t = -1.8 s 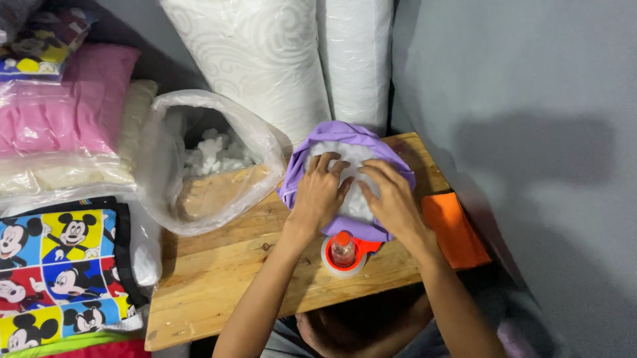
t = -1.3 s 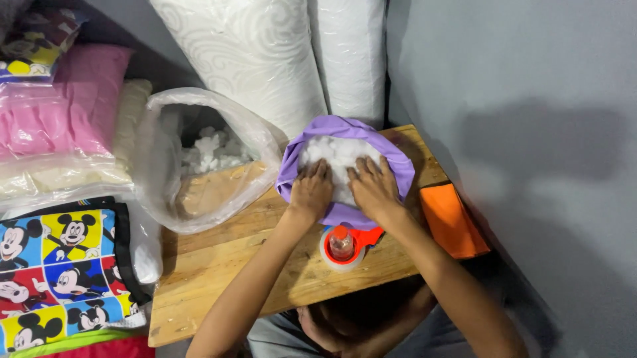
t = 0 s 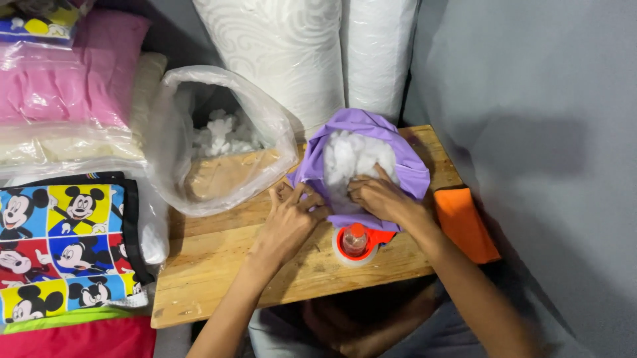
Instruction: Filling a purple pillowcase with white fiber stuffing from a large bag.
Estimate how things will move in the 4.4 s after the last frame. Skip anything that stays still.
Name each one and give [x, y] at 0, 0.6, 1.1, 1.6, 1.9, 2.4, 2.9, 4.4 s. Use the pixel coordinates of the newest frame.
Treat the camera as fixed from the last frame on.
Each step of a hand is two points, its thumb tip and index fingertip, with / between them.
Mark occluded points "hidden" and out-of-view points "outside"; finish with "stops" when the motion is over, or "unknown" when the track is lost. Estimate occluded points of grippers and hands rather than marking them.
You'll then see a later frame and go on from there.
handful of white fiber stuffing: hidden hidden hidden hidden hidden [220, 113] [281, 239] [256, 237]
left hand: [321, 221]/[327, 219] [314, 221]/[318, 219] [277, 206]/[283, 199] [237, 132]/[217, 112] [243, 155]/[231, 146] [223, 124]/[210, 113] [281, 262]/[271, 229] [264, 264]/[233, 223]
right hand: [354, 202]/[356, 203] [332, 188]/[330, 184] [451, 123]/[459, 115] [490, 97]/[481, 88] [423, 108]/[426, 101] [419, 112]/[423, 109] [361, 248]/[365, 242] [292, 259]/[288, 237]

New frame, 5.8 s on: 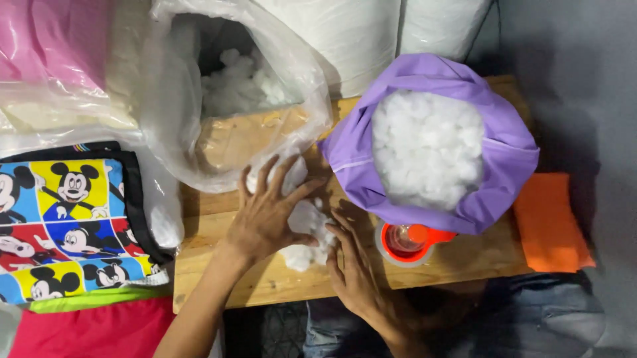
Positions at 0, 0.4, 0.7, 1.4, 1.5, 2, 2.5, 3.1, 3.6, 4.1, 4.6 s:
handful of white fiber stuffing: [297, 214] [286, 214] [286, 209] [294, 213] [297, 215] [296, 214] [294, 208] [295, 219] [284, 232] stops
left hand: [317, 246]/[321, 184] [321, 227]/[323, 208] [319, 208]/[317, 205] [329, 215]/[341, 187] [324, 206]/[335, 180] [324, 206]/[327, 186] [329, 202]/[337, 183] [327, 205]/[337, 197] [323, 226]/[318, 212] [315, 220]/[325, 204] [321, 213]/[330, 207]
right hand: [330, 247]/[327, 224] [308, 259]/[322, 217] [322, 240]/[337, 209] [351, 226]/[341, 197] [355, 224]/[344, 203] [451, 160]/[447, 150] [433, 145]/[434, 132] [321, 232]/[316, 197] [335, 218]/[330, 204] [331, 219]/[323, 206] [325, 229]/[313, 192]

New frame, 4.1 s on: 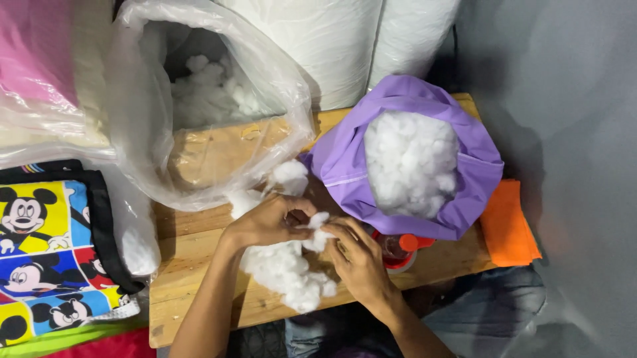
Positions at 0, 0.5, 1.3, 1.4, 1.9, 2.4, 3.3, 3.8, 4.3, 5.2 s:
left hand: [311, 239]/[320, 222] [320, 232]/[328, 225] [311, 222]/[315, 222] [308, 214]/[313, 213] [313, 239]/[325, 224] [319, 242]/[322, 234] [316, 240]/[325, 212] [304, 195]/[311, 193] [310, 211]/[317, 197] [304, 239]/[322, 202]
right hand: [328, 237]/[322, 225] [322, 247]/[313, 212] [325, 236]/[325, 219] [332, 237]/[334, 220] [317, 229]/[315, 212] [401, 191]/[415, 186] [321, 247]/[327, 234] [340, 264]/[349, 255] [401, 172]/[401, 167] [320, 235]/[302, 215]

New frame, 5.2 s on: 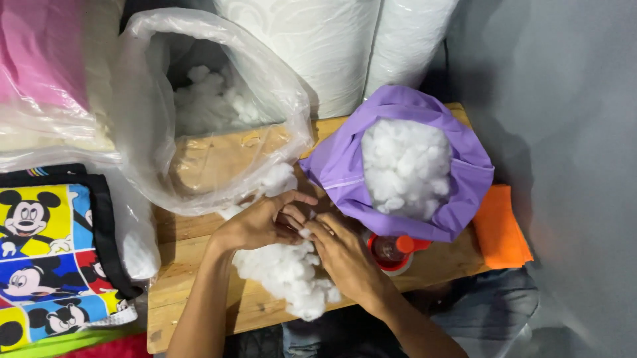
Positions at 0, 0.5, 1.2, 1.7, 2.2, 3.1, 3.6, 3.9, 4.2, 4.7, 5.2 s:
handful of white fiber stuffing: [282, 264] [277, 263] [269, 261] [288, 250] [287, 241] [292, 255] [298, 255] [301, 253] [293, 258] [300, 262] [300, 260]
left hand: [301, 243]/[318, 207] [292, 242]/[301, 225] [289, 266]/[298, 246] [309, 208]/[314, 201] [282, 173]/[289, 170] [290, 215]/[297, 216] [292, 211]/[321, 188] [304, 214]/[322, 192] [306, 225]/[307, 216] [303, 233]/[311, 216] [311, 224]/[320, 202]
right hand: [317, 239]/[299, 219] [312, 236]/[310, 232] [441, 167]/[440, 166] [307, 286]/[318, 251] [289, 262]/[305, 225] [363, 222]/[360, 202] [438, 171]/[434, 165] [425, 202]/[418, 196] [305, 238]/[309, 214] [335, 232]/[337, 220] [316, 241]/[325, 207]

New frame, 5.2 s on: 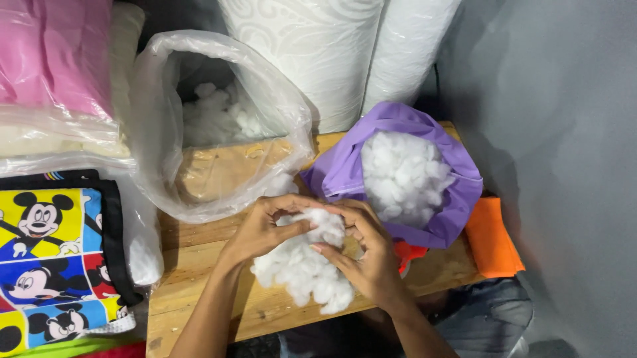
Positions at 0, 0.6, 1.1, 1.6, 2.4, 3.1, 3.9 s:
handful of white fiber stuffing: [304, 261] [300, 262] [305, 264] [308, 267] [303, 263] [287, 245] [276, 235]
left hand: [313, 228]/[322, 207] [310, 216]/[309, 197] [313, 224]/[314, 205] [324, 236]/[326, 203] [269, 258]/[279, 241] [289, 228]/[288, 205] [298, 274]/[310, 227]
right hand: [319, 242]/[327, 210] [409, 190]/[413, 187] [413, 190]/[395, 178] [369, 216]/[367, 214] [371, 208]/[364, 208] [271, 284]/[296, 236] [306, 272]/[315, 236]

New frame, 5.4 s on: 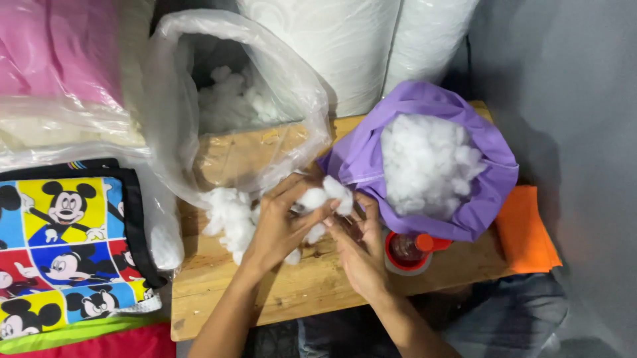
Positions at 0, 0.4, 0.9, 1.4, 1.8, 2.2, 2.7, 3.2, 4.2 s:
handful of white fiber stuffing: [274, 219] [276, 214] [268, 208] [275, 206] [275, 215] [255, 224] stops
left hand: [339, 207]/[328, 197] [310, 179]/[310, 184] [265, 166]/[286, 172] [287, 171]/[306, 184] [329, 189]/[337, 179] [357, 210]/[356, 202] [359, 210]/[366, 205] [353, 203]/[360, 200] [332, 202]/[344, 200]
right hand: [331, 223]/[345, 193] [322, 237]/[346, 216] [404, 230]/[410, 223] [448, 160]/[446, 150] [454, 150]/[452, 147] [497, 162]/[480, 153] [388, 220]/[390, 200] [452, 179]/[460, 174] [489, 155]/[478, 143]

